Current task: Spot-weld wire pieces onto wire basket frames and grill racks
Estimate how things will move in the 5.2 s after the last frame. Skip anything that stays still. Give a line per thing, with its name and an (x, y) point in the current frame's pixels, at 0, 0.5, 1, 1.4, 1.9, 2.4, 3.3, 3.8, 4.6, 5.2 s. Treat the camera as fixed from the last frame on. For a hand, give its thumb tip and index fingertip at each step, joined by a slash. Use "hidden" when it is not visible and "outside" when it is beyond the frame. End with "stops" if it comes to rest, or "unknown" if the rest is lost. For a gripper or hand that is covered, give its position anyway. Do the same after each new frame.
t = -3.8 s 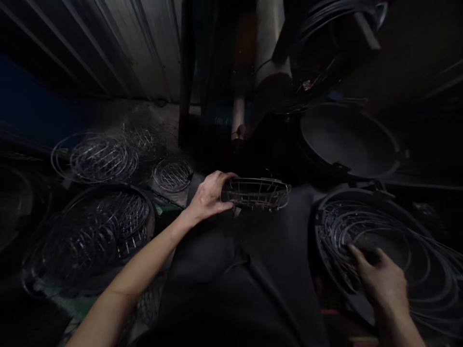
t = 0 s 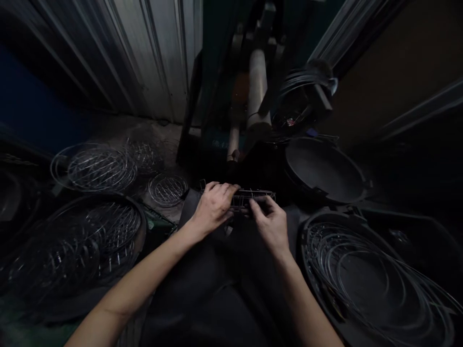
oblong wire basket frame: (240, 200) (234, 180) (232, 170) (232, 169) (245, 202) (243, 215) (252, 206) (245, 195) (238, 185) (235, 174)
left hand: (232, 208)/(239, 188) (227, 190)/(233, 171) (225, 180)/(229, 162) (223, 174)/(229, 159) (239, 209)/(247, 188) (228, 231)/(226, 191) (235, 213)/(251, 191) (232, 208)/(239, 179) (226, 196)/(242, 174) (223, 188)/(236, 164)
right hand: (250, 199)/(251, 204) (243, 182)/(242, 185) (239, 171)/(239, 174) (238, 171)/(237, 173) (322, 244)/(324, 249) (300, 257)/(300, 258) (267, 215)/(266, 220) (252, 228)/(248, 227) (245, 182)/(243, 186) (241, 171)/(239, 174)

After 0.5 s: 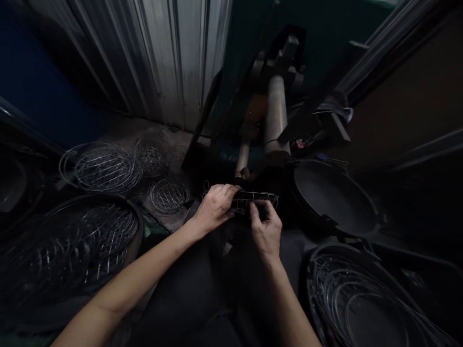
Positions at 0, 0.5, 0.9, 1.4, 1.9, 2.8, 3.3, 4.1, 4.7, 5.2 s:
oblong wire basket frame: (242, 200) (241, 189) (241, 187) (252, 225) (248, 239) (260, 232) (253, 218) (246, 207) (244, 194) (241, 190)
left hand: (233, 209)/(242, 191) (232, 198)/(239, 180) (231, 191)/(239, 177) (244, 232)/(255, 211) (230, 255)/(232, 210) (239, 236)/(259, 214) (236, 229)/(248, 201) (232, 216)/(252, 196) (230, 207)/(246, 184) (230, 200)/(246, 177)
right hand: (252, 204)/(250, 206) (249, 192)/(248, 194) (248, 191)/(246, 193) (333, 284)/(334, 290) (305, 293)/(304, 293) (276, 247)/(274, 250) (257, 257)/(253, 255) (255, 205)/(251, 207) (251, 192)/(248, 194) (249, 187)/(247, 187)

